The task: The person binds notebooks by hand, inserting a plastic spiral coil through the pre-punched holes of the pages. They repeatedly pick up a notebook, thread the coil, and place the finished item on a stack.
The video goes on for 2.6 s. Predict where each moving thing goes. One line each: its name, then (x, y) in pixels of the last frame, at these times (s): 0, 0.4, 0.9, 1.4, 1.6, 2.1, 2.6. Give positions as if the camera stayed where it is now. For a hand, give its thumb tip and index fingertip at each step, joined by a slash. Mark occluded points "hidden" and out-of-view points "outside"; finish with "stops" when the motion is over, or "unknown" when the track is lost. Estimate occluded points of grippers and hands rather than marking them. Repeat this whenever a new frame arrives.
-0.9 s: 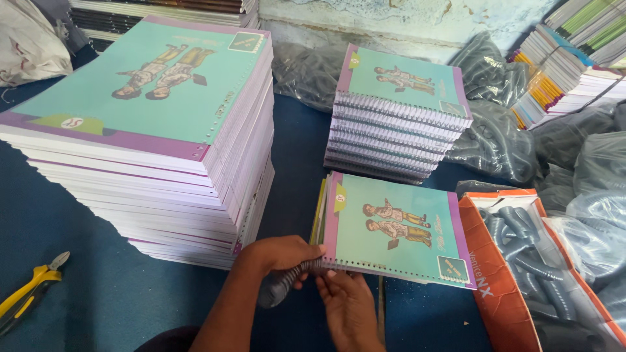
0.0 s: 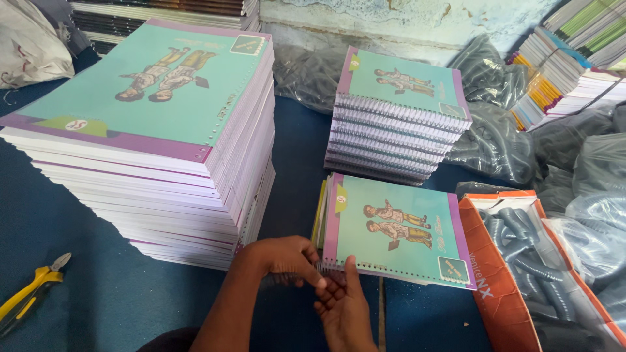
dark plastic spiral coil: (287, 279) (290, 278) (296, 275) (287, 273) (290, 277) (297, 271) (289, 277)
left hand: (323, 281)/(314, 269) (326, 269)/(313, 277) (329, 258)/(317, 274) (323, 265)/(317, 268) (326, 250)/(318, 271) (326, 257)/(312, 272) (326, 272)/(313, 275)
right hand: (353, 259)/(327, 272) (354, 265)/(338, 263) (344, 265)/(338, 258) (342, 264)/(337, 263) (335, 265)/(339, 258) (344, 263)/(333, 263) (351, 259)/(331, 269)

